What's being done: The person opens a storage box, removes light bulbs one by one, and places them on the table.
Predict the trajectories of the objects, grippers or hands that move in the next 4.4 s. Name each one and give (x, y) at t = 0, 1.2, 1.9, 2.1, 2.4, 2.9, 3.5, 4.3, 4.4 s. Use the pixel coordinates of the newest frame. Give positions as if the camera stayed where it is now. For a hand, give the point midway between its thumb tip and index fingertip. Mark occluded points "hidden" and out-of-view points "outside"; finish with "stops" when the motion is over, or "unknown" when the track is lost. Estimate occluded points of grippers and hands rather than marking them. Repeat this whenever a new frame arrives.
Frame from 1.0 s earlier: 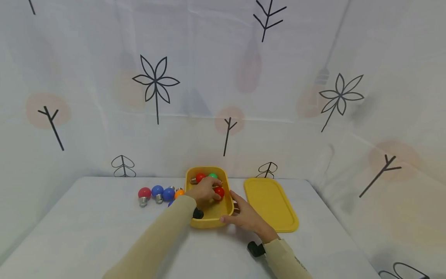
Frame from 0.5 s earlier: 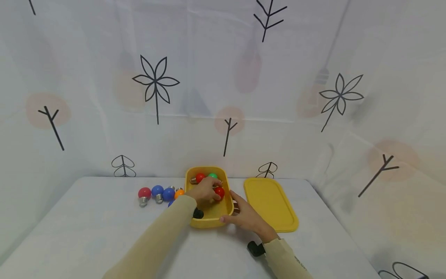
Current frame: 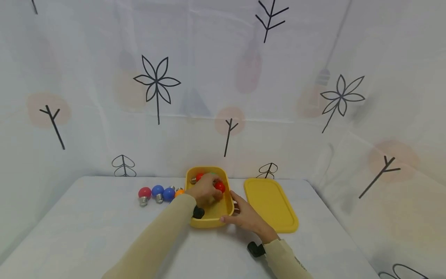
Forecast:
red light bulb: (220, 188) (195, 192) (165, 205) (163, 209) (162, 212) (163, 214) (162, 215) (164, 219) (164, 219)
left hand: (229, 189) (205, 194) (175, 207) (173, 211) (172, 214) (172, 217) (171, 216) (173, 207) (176, 204)

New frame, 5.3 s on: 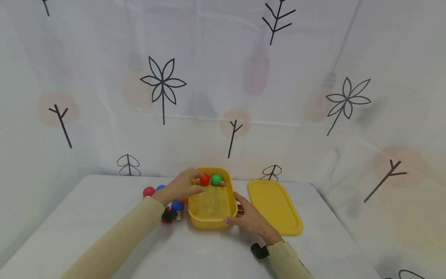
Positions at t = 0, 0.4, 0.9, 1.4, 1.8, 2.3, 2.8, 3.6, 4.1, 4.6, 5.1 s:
red light bulb: (204, 180) (204, 180) (204, 180) (207, 181) (207, 183) (210, 186) (211, 189) (210, 191) (207, 182) (196, 181) (178, 189)
left hand: (210, 185) (216, 184) (215, 184) (217, 185) (215, 188) (218, 192) (218, 194) (219, 195) (217, 186) (205, 184) (189, 192)

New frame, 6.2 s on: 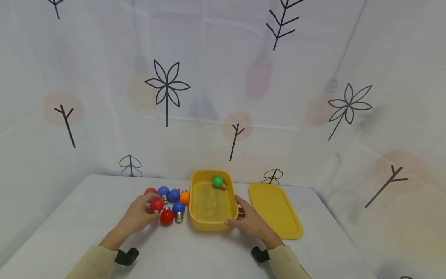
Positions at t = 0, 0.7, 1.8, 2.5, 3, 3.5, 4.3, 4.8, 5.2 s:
left hand: (166, 208) (166, 213) (164, 211) (171, 199) (196, 194) (210, 187) (228, 182) (229, 181) (232, 185)

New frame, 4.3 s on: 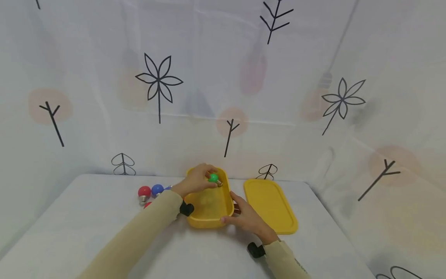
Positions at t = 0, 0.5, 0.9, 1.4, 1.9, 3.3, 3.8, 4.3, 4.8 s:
green light bulb: (214, 178) (214, 178) (215, 178) (215, 182) (216, 186) (211, 179) (199, 188) (188, 193) (172, 195)
left hand: (223, 179) (224, 178) (228, 182) (225, 183) (224, 188) (221, 181) (209, 191) (199, 195) (183, 197)

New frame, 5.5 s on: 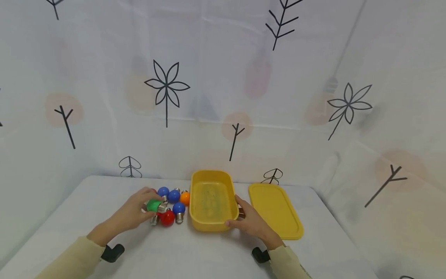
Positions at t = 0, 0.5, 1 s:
green light bulb: (155, 206) (142, 210) (140, 212)
left hand: (165, 209) (154, 212) (150, 216)

